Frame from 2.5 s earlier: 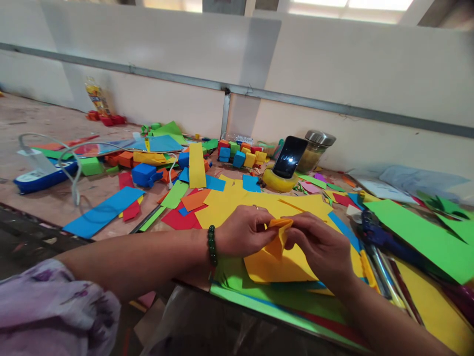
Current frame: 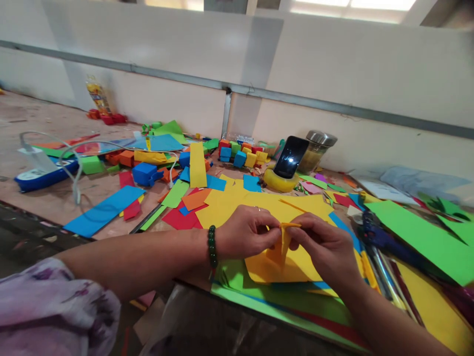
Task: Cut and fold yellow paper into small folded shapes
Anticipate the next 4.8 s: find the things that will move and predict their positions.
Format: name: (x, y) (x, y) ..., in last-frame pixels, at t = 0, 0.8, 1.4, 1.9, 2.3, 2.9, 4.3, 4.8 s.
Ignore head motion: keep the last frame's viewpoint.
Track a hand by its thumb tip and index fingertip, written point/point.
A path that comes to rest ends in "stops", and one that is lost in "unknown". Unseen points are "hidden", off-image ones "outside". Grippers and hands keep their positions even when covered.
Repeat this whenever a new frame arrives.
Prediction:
small folded yellow paper strip: (285, 239) (284, 240) (284, 244) (282, 243) (282, 247) (277, 262) (285, 243) (288, 240)
left hand: (278, 231)/(279, 243) (277, 228)/(278, 242) (281, 229)/(277, 243) (282, 230)/(277, 242) (283, 235)/(281, 246) (284, 235)/(272, 245) (283, 234)/(271, 244) (300, 225)/(283, 242)
right hand: (288, 228)/(288, 235) (286, 228)/(289, 233) (288, 228)/(290, 233) (288, 230)/(291, 234) (292, 234)/(296, 237) (285, 230)/(289, 239) (295, 218)/(299, 229) (304, 214)/(305, 224)

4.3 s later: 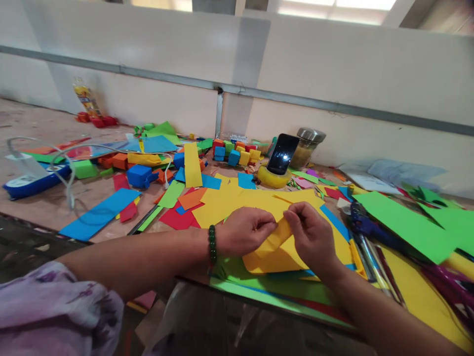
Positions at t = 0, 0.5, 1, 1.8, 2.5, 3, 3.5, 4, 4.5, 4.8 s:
small folded yellow paper strip: (278, 235) (280, 232) (276, 239) (280, 236) (288, 227) (290, 227) (287, 219) (277, 205) (285, 221) (282, 223)
left hand: (276, 227)/(265, 237) (290, 217)/(276, 234) (297, 227)/(284, 240) (301, 252)/(290, 251) (287, 252)/(283, 252) (290, 252)/(288, 250) (286, 224)/(274, 237) (262, 194)/(259, 202) (288, 225)/(281, 219) (288, 221)/(281, 220)
right hand: (286, 211)/(290, 221) (294, 207)/(296, 216) (287, 212)/(290, 221) (290, 208)/(294, 218) (301, 200)/(303, 208) (300, 200)/(303, 207) (304, 198)/(306, 205) (293, 208)/(296, 209) (287, 216)/(290, 217) (286, 222)/(292, 218)

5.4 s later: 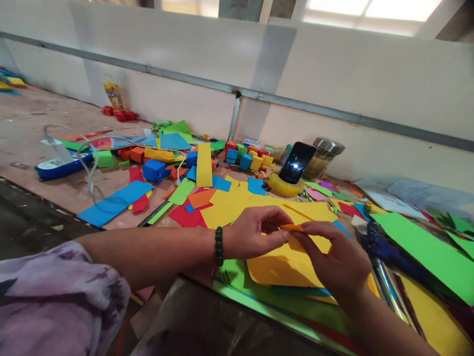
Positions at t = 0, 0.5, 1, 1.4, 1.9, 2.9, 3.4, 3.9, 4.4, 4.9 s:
small folded yellow paper strip: (293, 231) (292, 237) (291, 243) (290, 244) (301, 241) (298, 238) (294, 237) (293, 248) (292, 255) (293, 258)
left hand: (294, 237)/(292, 232) (302, 227)/(286, 231) (289, 227)/(284, 235) (284, 228)/(284, 234) (292, 238)/(293, 223) (297, 244)/(298, 235) (292, 234)/(298, 235) (292, 235)/(281, 220) (294, 243)/(294, 217) (292, 243)/(296, 217)
right hand: (295, 232)/(302, 233) (291, 231)/(296, 233) (287, 233)/(291, 236) (286, 232)/(291, 235) (303, 227)/(305, 232) (301, 237)/(306, 240) (293, 237)/(300, 236) (294, 226)/(296, 234) (296, 233)/(288, 236) (297, 238)/(291, 243)

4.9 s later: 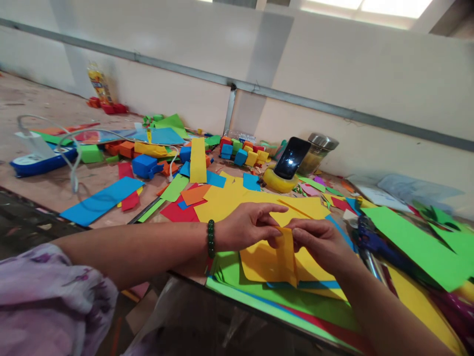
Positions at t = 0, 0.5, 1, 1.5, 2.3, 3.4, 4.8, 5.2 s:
small folded yellow paper strip: (287, 253) (288, 256) (289, 259) (285, 251) (287, 242) (290, 234) (288, 252) (289, 246)
left hand: (286, 238)/(290, 212) (289, 240)/(292, 213) (288, 239)/(294, 214) (283, 246)/(290, 209) (283, 240)/(289, 240) (296, 228)/(283, 233) (280, 231)/(272, 239) (278, 229)/(273, 236)
right hand: (291, 233)/(285, 238) (292, 235)/(286, 239) (295, 239)/(286, 240) (287, 235)/(285, 236) (289, 232)/(287, 235) (291, 228)/(294, 218) (285, 230)/(289, 229) (288, 228)/(289, 231)

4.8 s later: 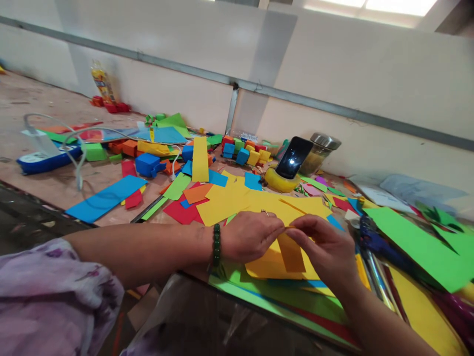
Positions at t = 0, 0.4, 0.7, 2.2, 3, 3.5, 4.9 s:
small folded yellow paper strip: (290, 251) (291, 245) (290, 242) (286, 221) (274, 240) (279, 236) (272, 229)
left hand: (283, 230)/(274, 238) (280, 228)/(275, 235) (284, 224)/(282, 230) (291, 223)/(284, 222) (298, 243)/(275, 248) (297, 248)/(263, 242) (252, 239)/(257, 242)
right hand: (288, 229)/(292, 229) (291, 227)/(291, 230) (289, 230)/(288, 228) (310, 217)/(304, 222) (286, 227)/(285, 236) (294, 217)/(294, 224) (285, 225)/(289, 230)

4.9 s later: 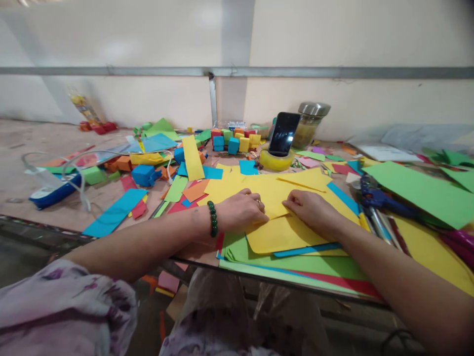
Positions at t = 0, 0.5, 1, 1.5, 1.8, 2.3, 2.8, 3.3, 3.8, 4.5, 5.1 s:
small folded yellow paper strip: (274, 209) (267, 217) (273, 215) (271, 215) (266, 214) (260, 212) (267, 208) (269, 208) (271, 205) (268, 209) (267, 216)
left hand: (255, 222)/(261, 224) (246, 224)/(266, 225) (240, 221)/(265, 225) (239, 221)/(263, 223) (241, 224)/(255, 226) (248, 209)/(246, 201) (259, 214)/(257, 209) (265, 203)/(256, 209) (267, 198)/(264, 204) (263, 201)/(262, 211) (270, 210)/(264, 222)
right hand: (286, 202)/(291, 206) (269, 217)/(274, 220) (279, 216)/(287, 219) (279, 208)/(276, 211) (273, 215)/(268, 218) (273, 215)/(268, 219) (271, 211)/(279, 216) (274, 207)/(281, 216) (277, 204)/(284, 215) (278, 208)/(280, 215) (270, 213)/(273, 216)

